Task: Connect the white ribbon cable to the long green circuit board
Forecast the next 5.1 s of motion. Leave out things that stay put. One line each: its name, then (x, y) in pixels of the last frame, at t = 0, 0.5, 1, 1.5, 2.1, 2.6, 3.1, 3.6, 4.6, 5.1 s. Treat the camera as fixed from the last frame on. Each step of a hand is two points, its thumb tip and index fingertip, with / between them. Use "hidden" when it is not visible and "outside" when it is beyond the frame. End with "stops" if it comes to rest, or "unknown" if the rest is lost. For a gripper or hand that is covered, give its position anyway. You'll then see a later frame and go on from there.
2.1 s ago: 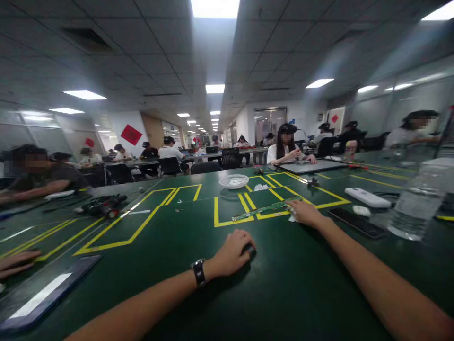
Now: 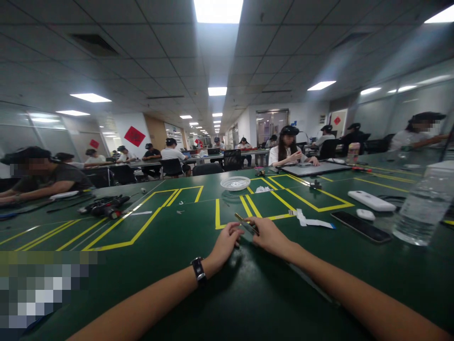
long green circuit board: (282, 260) (257, 265) (249, 258) (249, 258) (248, 258) (246, 261) stops
white ribbon cable: (311, 222) (311, 222) (304, 219) (298, 219) (292, 226) (272, 248) (273, 248) stops
left hand: (241, 230)/(241, 226) (233, 224)/(234, 226) (238, 227)/(241, 229) (239, 226)/(241, 230) (241, 225)/(241, 236) (238, 224)/(243, 229) (245, 229)/(247, 223) stops
right hand: (256, 235)/(243, 224) (240, 244)/(234, 234) (302, 215)/(308, 214) (289, 215)/(292, 210) (280, 218)/(277, 213) (248, 232)/(253, 241) (248, 229)/(251, 237) (248, 232)/(254, 239) (249, 232)/(253, 240) (248, 235)/(256, 244)

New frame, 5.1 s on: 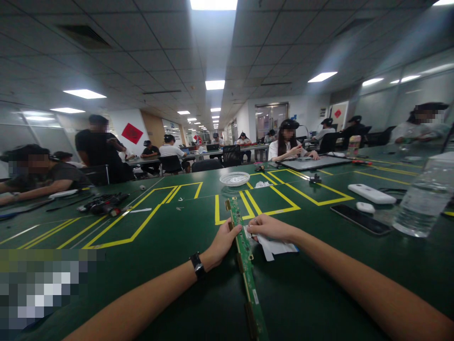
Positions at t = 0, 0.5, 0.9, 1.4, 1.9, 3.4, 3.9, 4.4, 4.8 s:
long green circuit board: (245, 258) (242, 257) (241, 256) (256, 238) (267, 215) (269, 208) (266, 225) (288, 237) (265, 209)
white ribbon cable: (274, 246) (274, 248) (275, 250) (289, 226) (303, 221) (315, 216) stops
left hand: (243, 225)/(244, 220) (243, 227)/(244, 220) (242, 226)/(244, 222) (225, 217)/(224, 212) (226, 218)/(226, 213) (239, 228)/(240, 224) stops
right hand: (247, 230)/(255, 239) (246, 232)/(253, 242) (245, 232)/(252, 240) (268, 208)/(268, 202) (292, 203)/(294, 201) (279, 211)/(274, 202) (269, 217)/(266, 213) (271, 218)/(273, 215) (272, 217)/(272, 216)

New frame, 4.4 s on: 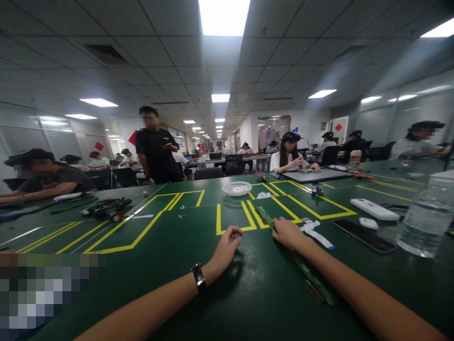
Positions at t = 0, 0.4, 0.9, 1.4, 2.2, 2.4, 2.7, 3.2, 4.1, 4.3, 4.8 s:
long green circuit board: (289, 251) (267, 221) (258, 220) (248, 240) (238, 259) (238, 258) (239, 259) stops
white ribbon cable: (315, 233) (315, 233) (315, 233) (315, 233) (315, 233) (315, 233) (311, 233) (273, 246) (267, 255) stops
left hand: (239, 239)/(242, 234) (241, 241)/(243, 235) (243, 238)/(246, 234) (241, 231)/(244, 238) (234, 227)/(238, 232) (235, 228)/(239, 234) (235, 227)/(241, 234) (237, 229)/(245, 236) (240, 230)/(248, 236) (241, 231)/(248, 237) (242, 234)/(249, 240)
right hand: (273, 231)/(274, 227) (274, 229)/(274, 228) (271, 234)/(266, 226) (250, 248)/(247, 236) (250, 234)/(247, 228) (279, 216)/(282, 214) (302, 220)/(308, 221) (261, 233)/(261, 233) (247, 235)/(249, 241) (247, 237)/(249, 243) (246, 239)/(250, 247)

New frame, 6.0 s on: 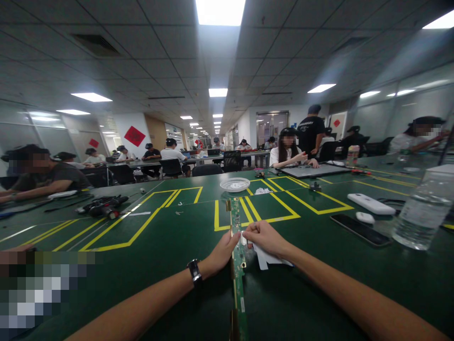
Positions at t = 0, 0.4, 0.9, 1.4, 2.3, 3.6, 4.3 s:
long green circuit board: (238, 258) (243, 253) (268, 218) (269, 214) stops
white ribbon cable: (267, 257) (266, 252) (298, 221) (297, 228) (303, 226) stops
left hand: (241, 231)/(249, 236) (229, 222)/(233, 219) (228, 226)/(231, 221) (236, 231)/(239, 228) (247, 247)/(252, 244) (251, 254)/(256, 252) (251, 255)/(257, 253)
right hand: (244, 234)/(245, 240) (249, 226)/(247, 223) (294, 205)/(292, 206) (293, 213)/(294, 208) (294, 216)/(292, 215) (293, 216)/(287, 210) (290, 216)/(287, 207)

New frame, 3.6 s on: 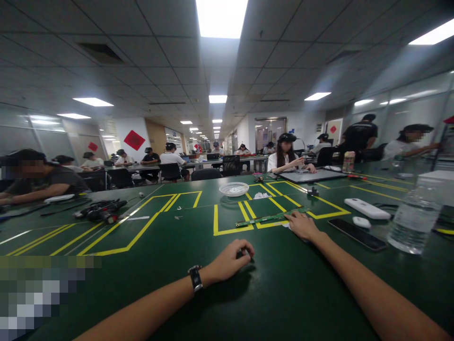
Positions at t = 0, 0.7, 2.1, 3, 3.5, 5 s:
long green circuit board: (267, 219) (267, 219) (280, 251) (259, 230) (248, 238) (238, 258)
left hand: (249, 257)/(254, 255) (250, 259)/(256, 256) (246, 251)/(252, 251) (248, 250)/(252, 250) (239, 231)/(242, 241) (236, 236)/(239, 242)
right hand: (291, 220)/(285, 215) (288, 220)/(285, 211) (260, 232)/(257, 225) (264, 229)/(266, 234) (244, 239)/(240, 230) (293, 219)/(294, 217)

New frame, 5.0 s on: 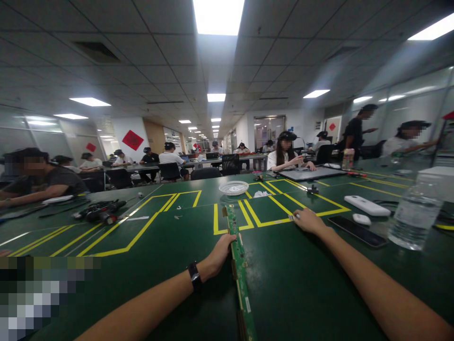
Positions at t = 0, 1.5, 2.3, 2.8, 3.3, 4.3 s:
long green circuit board: (238, 258) (236, 263) (237, 264) (236, 264) (235, 262) (263, 225)
white ribbon cable: (296, 219) (263, 248) (263, 252) (265, 255) (259, 256) (292, 226)
left hand: (236, 236)/(239, 241) (237, 231)/(241, 236) (238, 230)/(242, 237) (240, 232)/(244, 242) (238, 232)/(247, 243) (228, 227)/(231, 226)
right hand: (294, 217)/(294, 215) (244, 233)/(247, 239) (244, 231)/(245, 237) (243, 234)/(247, 241) (242, 235)/(244, 242) (286, 209)/(283, 214)

